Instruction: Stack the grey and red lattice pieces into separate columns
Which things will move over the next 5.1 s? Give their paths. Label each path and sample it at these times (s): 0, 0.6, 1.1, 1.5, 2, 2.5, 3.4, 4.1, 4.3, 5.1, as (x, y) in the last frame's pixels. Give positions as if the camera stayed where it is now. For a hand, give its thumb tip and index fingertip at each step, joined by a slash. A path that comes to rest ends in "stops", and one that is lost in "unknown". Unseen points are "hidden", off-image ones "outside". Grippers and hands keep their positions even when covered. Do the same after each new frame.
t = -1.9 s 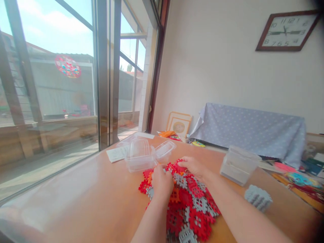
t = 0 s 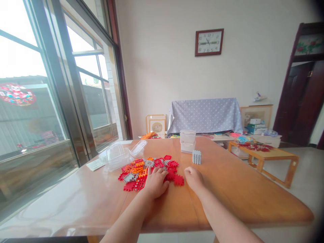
red lattice piece: hidden hidden hidden hidden (169, 173) (173, 184) stops
left hand: (168, 182)/(169, 175) (169, 180)/(170, 176) (169, 186)/(170, 183) (170, 181)/(168, 173) (168, 179)/(166, 172) (167, 190)/(167, 185) (164, 188)/(165, 179) (165, 187)/(167, 180) (165, 187)/(167, 179) (157, 196)/(148, 175)
right hand: (187, 171)/(185, 175) (187, 171)/(184, 172) (186, 172)/(183, 172) (185, 172)/(183, 174) (186, 171)/(183, 172) (181, 183)/(179, 171) (177, 188)/(174, 175) (178, 188)/(174, 177) (178, 188)/(173, 177) (182, 175)/(181, 174)

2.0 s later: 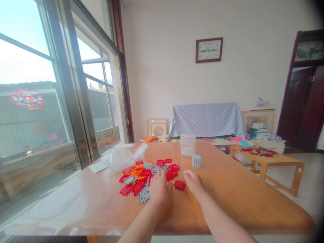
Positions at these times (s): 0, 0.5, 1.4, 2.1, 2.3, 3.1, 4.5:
red lattice piece: (170, 176) (173, 187) stops
left hand: (168, 182)/(166, 175) (167, 193)/(167, 188) (164, 191)/(165, 183) (164, 191)/(166, 183) (164, 190)/(166, 182) (157, 199)/(149, 178) (148, 163)/(149, 162)
right hand: (185, 175)/(183, 176) (181, 187)/(179, 175) (177, 191)/(174, 179) (178, 191)/(173, 180) (178, 191)/(173, 180) (182, 179)/(181, 177) (181, 178)/(179, 180)

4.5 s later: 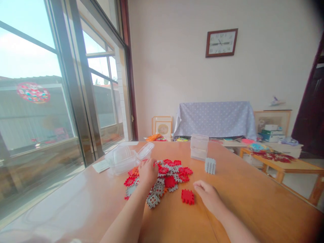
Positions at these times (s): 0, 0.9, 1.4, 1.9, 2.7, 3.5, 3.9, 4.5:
red lattice piece: hidden hidden (174, 176) (180, 182) (185, 195) (186, 192) stops
left hand: (156, 166)/(157, 164) (169, 172)/(168, 177) (169, 171)/(168, 175) (173, 176)/(175, 178) (176, 192)/(179, 185) (183, 200)/(184, 186) stops
right hand: (195, 186)/(193, 187) (195, 186)/(193, 187) (186, 185)/(184, 168) (187, 190)/(184, 178) (191, 202)/(189, 192) (194, 202)/(190, 189) (196, 199)/(194, 192) (195, 198)/(195, 196)

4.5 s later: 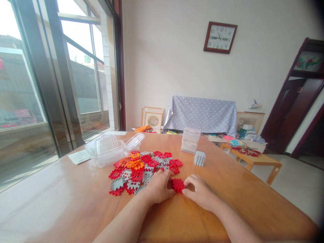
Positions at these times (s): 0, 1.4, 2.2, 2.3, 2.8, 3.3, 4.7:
red lattice piece: hidden (180, 159) (172, 169) (172, 170) (178, 180) (178, 184) (178, 184)
left hand: (174, 192)/(175, 178) (164, 177)/(167, 173) (170, 167)/(168, 166) (171, 167)/(168, 166) (168, 171)/(167, 167) (168, 173)/(169, 170) (156, 165)/(157, 163)
right hand: (186, 191)/(186, 188) (182, 161)/(179, 160) (175, 175)/(170, 162) (175, 175)/(170, 163) (183, 184)/(176, 171) (183, 188)/(178, 174) (169, 156)/(167, 156)

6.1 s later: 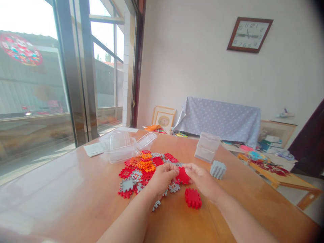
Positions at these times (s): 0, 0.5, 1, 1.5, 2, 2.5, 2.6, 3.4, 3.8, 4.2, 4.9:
red lattice piece: (183, 175) (192, 184) (193, 196) stops
red open lattice piece: hidden hidden hidden (188, 173) (187, 172) (191, 163) (190, 161) (195, 165) stops
left hand: (181, 171)/(178, 173) (183, 175)/(180, 173) (181, 173)/(179, 171) (175, 168)/(173, 166) (168, 162)/(165, 159) (169, 162)/(165, 159) (168, 162)/(164, 159) (156, 160)/(151, 155) (157, 160)/(153, 155) (163, 159)/(158, 154) (166, 162)/(164, 162)
right hand: (186, 170)/(181, 168) (195, 191)/(190, 176) (200, 204)/(192, 190) (202, 191)/(196, 182) (187, 183)/(184, 166) (188, 165)/(184, 162) (190, 163)/(186, 162) (170, 178)/(158, 161) (177, 162)/(178, 165) (179, 159)/(178, 161) (172, 164)/(171, 154)

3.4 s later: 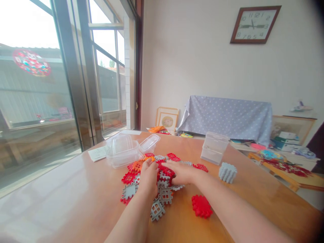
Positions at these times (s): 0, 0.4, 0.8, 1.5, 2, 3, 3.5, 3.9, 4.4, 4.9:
red lattice piece: hidden (177, 162) (175, 161) (172, 164) (194, 185) (201, 201) stops
left hand: (159, 165)/(153, 158) (159, 164)/(155, 158) (166, 164)/(161, 158) (169, 167)/(167, 166) (176, 167)/(174, 166) (176, 167)/(175, 167) (177, 167)/(175, 168) (177, 167)/(175, 168) (177, 167)/(175, 168) (174, 165)/(172, 165)
right hand: (175, 184)/(161, 165) (182, 165)/(183, 168) (183, 162)/(182, 165) (176, 168)/(175, 157) (199, 195)/(191, 176) (206, 216)/(196, 190) (207, 216)/(197, 192) (207, 214)/(198, 194) (208, 219)/(197, 192) (209, 181)/(204, 180)

